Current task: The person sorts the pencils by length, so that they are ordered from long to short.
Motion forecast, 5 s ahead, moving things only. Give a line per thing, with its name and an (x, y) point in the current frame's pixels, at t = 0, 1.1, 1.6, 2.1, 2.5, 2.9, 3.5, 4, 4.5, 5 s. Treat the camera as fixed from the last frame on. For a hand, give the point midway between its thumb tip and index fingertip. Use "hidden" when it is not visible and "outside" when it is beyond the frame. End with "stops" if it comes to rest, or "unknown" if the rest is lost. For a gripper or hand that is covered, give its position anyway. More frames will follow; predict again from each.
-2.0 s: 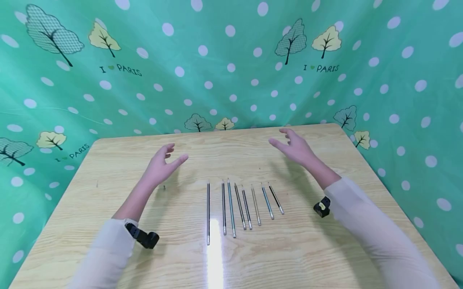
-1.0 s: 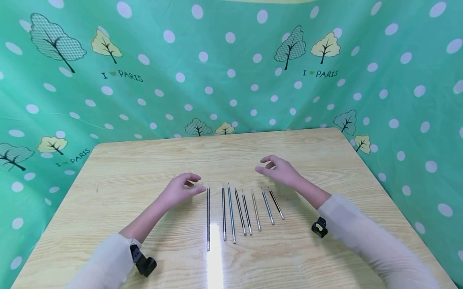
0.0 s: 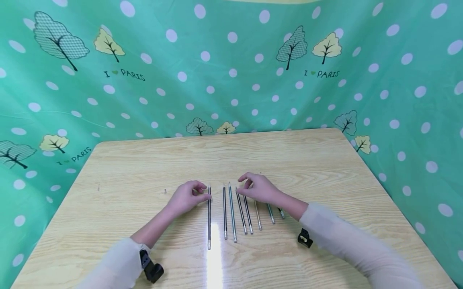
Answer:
long dark pencil: (209, 217) (208, 215) (203, 213) (203, 211) (204, 212) (203, 212) (204, 212) (204, 210) (204, 208) (207, 204)
long teal pencil: (232, 214) (232, 214) (232, 214) (232, 214) (232, 212) (232, 212) (236, 211) (236, 206) (237, 204) (238, 196)
left hand: (205, 194) (206, 193) (204, 191) (203, 188) (203, 188) (203, 189) (203, 188) (204, 185) (202, 183) (202, 177)
right hand: (235, 187) (226, 194) (226, 195) (226, 195) (227, 197) (227, 198) (228, 198) (227, 192) (228, 190) (229, 181)

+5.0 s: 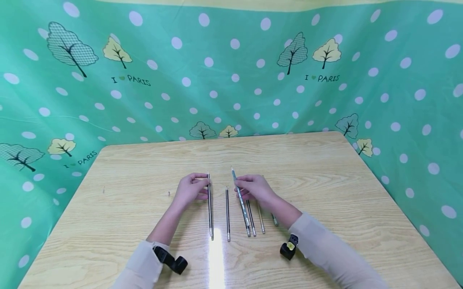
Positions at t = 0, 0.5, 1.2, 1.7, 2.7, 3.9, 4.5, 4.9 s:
long dark pencil: (210, 206) (218, 195) (223, 193) (223, 192) (211, 167) (206, 173) stops
long teal pencil: (241, 197) (245, 189) (246, 190) (245, 189) (248, 189) (251, 189) (252, 188) (253, 184)
left hand: (205, 179) (212, 171) (218, 168) (217, 167) (205, 146) (201, 155) (202, 158) (202, 159)
right hand: (232, 183) (239, 174) (239, 175) (239, 175) (242, 174) (245, 174) (246, 173) (247, 170)

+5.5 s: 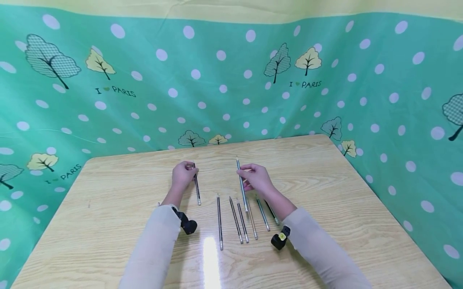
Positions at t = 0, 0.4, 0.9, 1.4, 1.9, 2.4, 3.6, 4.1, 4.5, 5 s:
long teal pencil: (242, 184) (239, 180) (231, 176) (224, 174) (217, 172) (209, 172) (203, 178) stops
right hand: (235, 170) (232, 167) (224, 163) (217, 160) (209, 160) (202, 160) (197, 166) stops

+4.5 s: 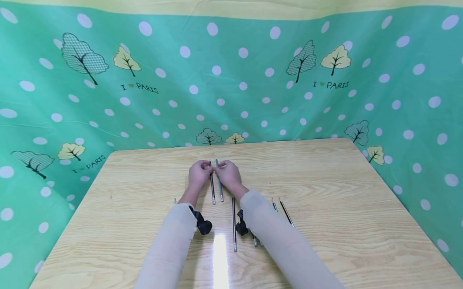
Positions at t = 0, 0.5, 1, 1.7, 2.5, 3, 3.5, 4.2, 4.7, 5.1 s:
left hand: (209, 166) (209, 166) (209, 166) (209, 166) (209, 165) (210, 166) (209, 170) (214, 176) (217, 184) (218, 191)
right hand: (212, 167) (212, 168) (212, 170) (215, 170) (223, 167) (226, 169) (230, 170) (235, 174) (242, 181) (246, 186)

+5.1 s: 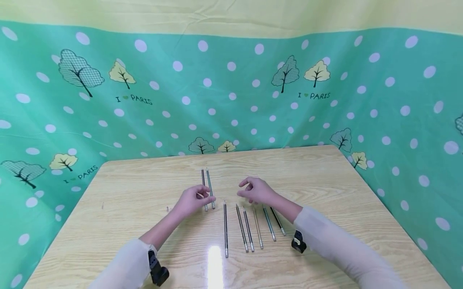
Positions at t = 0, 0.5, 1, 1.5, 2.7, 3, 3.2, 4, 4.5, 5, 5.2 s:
left hand: (210, 197) (214, 207) (217, 215) (221, 217) (223, 217) (224, 217) (224, 216) (222, 215) stops
right hand: (236, 191) (240, 200) (241, 206) (237, 210) (236, 212) stops

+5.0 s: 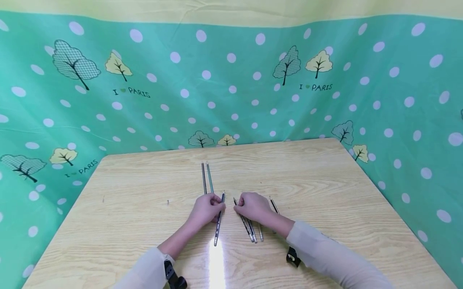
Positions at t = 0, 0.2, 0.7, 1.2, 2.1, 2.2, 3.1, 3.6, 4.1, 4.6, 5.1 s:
black striped pencil: (219, 218) (220, 219) (221, 217) (223, 214) (226, 209) (226, 208) (227, 207) (228, 206) (226, 200) (223, 193) (220, 183)
medium black pencil: (243, 219) (243, 219) (243, 213) (243, 213) (239, 204) (239, 204) (240, 203) stops
left hand: (220, 206) (220, 206) (221, 203) (221, 201) (220, 192) (220, 192) (222, 189) (222, 188) (219, 183) (217, 175) (214, 167)
right hand: (236, 210) (234, 210) (235, 203) (235, 201) (232, 192) (231, 191) (233, 191) (233, 190) (234, 188) stops

